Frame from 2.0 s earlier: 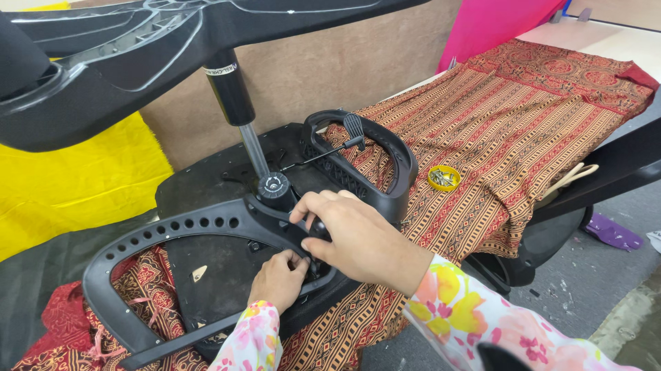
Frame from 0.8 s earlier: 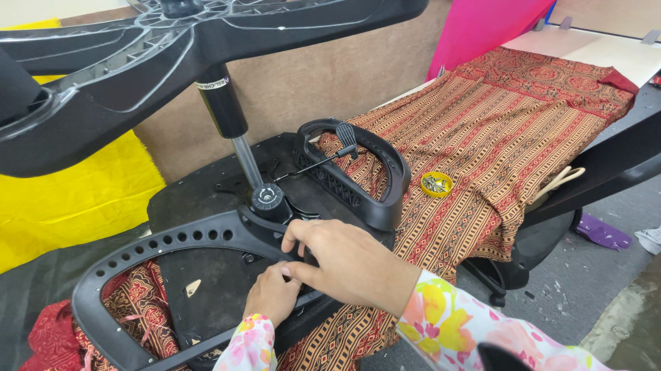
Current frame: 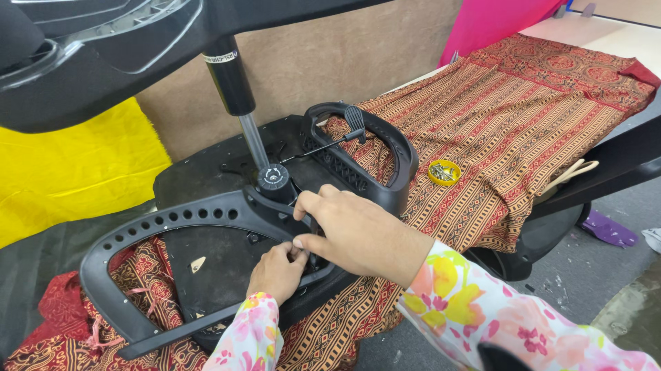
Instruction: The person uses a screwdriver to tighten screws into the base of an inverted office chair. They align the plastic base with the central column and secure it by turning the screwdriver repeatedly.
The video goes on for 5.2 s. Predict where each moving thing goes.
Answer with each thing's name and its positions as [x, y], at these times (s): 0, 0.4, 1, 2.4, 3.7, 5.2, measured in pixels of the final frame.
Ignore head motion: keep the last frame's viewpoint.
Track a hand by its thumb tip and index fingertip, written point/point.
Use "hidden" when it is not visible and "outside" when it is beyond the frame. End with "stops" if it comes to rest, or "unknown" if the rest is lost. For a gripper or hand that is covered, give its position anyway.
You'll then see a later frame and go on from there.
black-handled screwdriver: [315, 235] [321, 240] [318, 232] [316, 222] [310, 219] [313, 215]
left hand: [306, 250]/[298, 261] [306, 253]/[298, 261] [305, 253]/[298, 262] [304, 252]/[297, 259] [322, 260]/[311, 259] [321, 262]/[312, 261]
right hand: [304, 246]/[304, 219] [325, 256]/[313, 239] [327, 247]/[299, 223] [315, 232]/[304, 200] [294, 214]/[309, 188] [311, 208]/[306, 182]

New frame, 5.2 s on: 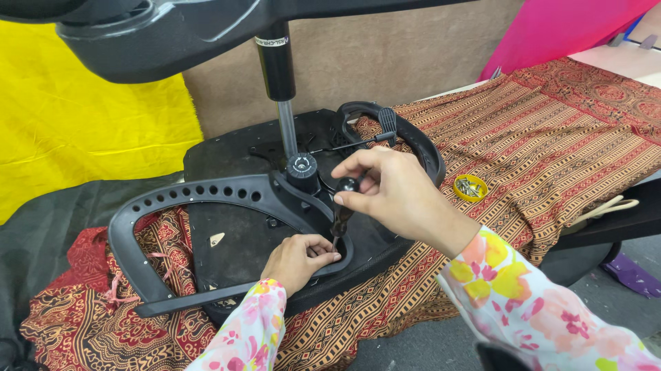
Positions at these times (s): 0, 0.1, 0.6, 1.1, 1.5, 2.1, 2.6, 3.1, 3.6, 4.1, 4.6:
black-handled screwdriver: [342, 209] [342, 209] [341, 207] [337, 212] [333, 212] [329, 217] [339, 212] [343, 214] [355, 218] stops
left hand: [339, 258]/[330, 255] [339, 259]/[329, 255] [339, 259]/[328, 256] [338, 261]/[327, 259] [335, 263]/[323, 260] [336, 262]/[323, 261] [312, 245]/[312, 249] stops
right hand: [341, 202]/[340, 176] [344, 202]/[327, 174] [345, 209]/[335, 182] [329, 207]/[321, 180] [312, 192]/[317, 178] [308, 203]/[315, 179] [321, 224]/[324, 179] [320, 221]/[333, 185] [343, 213]/[362, 190] [339, 215]/[352, 192] [341, 211]/[347, 194]

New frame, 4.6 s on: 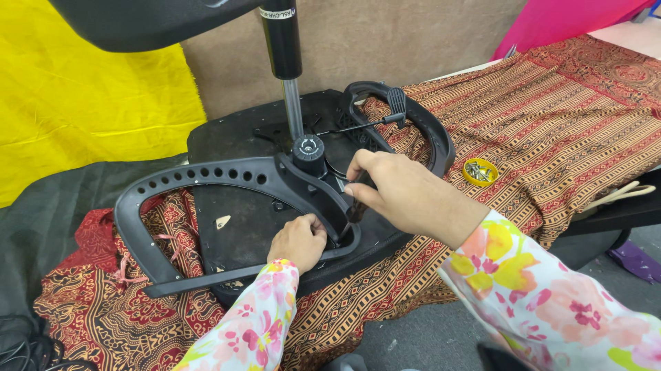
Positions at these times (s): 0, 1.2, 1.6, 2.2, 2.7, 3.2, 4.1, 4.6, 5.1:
right hand: [349, 193]/[355, 175] [349, 212]/[329, 181] [350, 222]/[330, 194] [349, 220]/[339, 186] [345, 227]/[336, 185] [346, 226]/[341, 188] [349, 225]/[337, 187] [341, 210]/[352, 184] [353, 192]/[356, 182]

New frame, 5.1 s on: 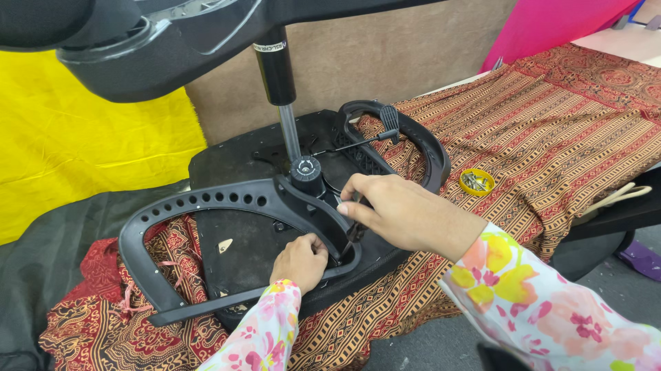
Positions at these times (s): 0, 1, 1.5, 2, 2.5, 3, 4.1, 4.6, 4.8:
right hand: [351, 212]/[353, 201] [342, 210]/[354, 196] [339, 209]/[356, 196] [344, 202]/[350, 191] [343, 213]/[352, 195] [339, 227]/[345, 197] [333, 239]/[335, 207] [348, 236]/[343, 205] [349, 212]/[359, 200]

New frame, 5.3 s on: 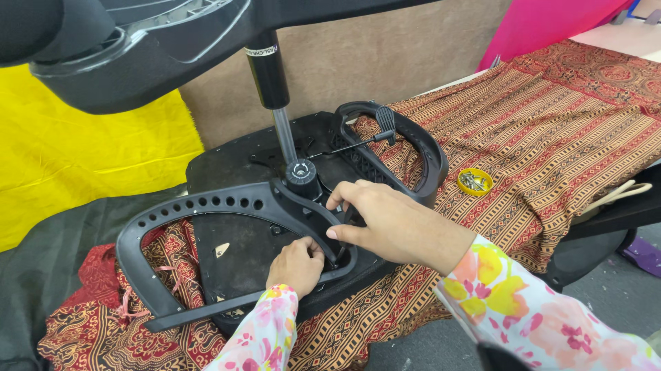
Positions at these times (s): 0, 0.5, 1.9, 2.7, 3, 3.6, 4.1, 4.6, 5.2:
right hand: [333, 238]/[335, 210] [350, 233]/[337, 202] [337, 228]/[328, 197] [329, 227]/[338, 199] [343, 244]/[328, 219] [343, 247]/[317, 217] [346, 251]/[335, 219] [345, 260]/[333, 225] [335, 227]/[345, 202]

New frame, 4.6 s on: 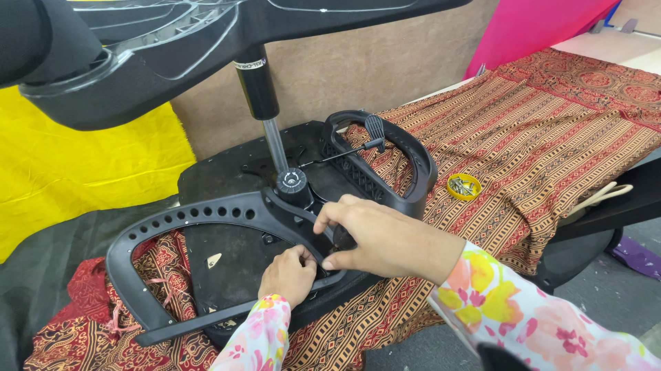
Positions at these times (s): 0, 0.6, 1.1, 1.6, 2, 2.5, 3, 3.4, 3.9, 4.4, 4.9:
black-handled screwdriver: [341, 242] [342, 242] [344, 233] [342, 241] [346, 241] [348, 244] [351, 243] [356, 241] [354, 232] [368, 231] [339, 234]
right hand: [336, 267]/[324, 233] [326, 235]/[335, 210] [327, 241]/[334, 210] [333, 260]/[321, 228] [353, 259]/[321, 236] [357, 262]/[330, 240] [357, 260]/[327, 240] [354, 241]/[351, 225] [345, 240]/[349, 216] [358, 233]/[364, 216] [340, 247]/[326, 212]

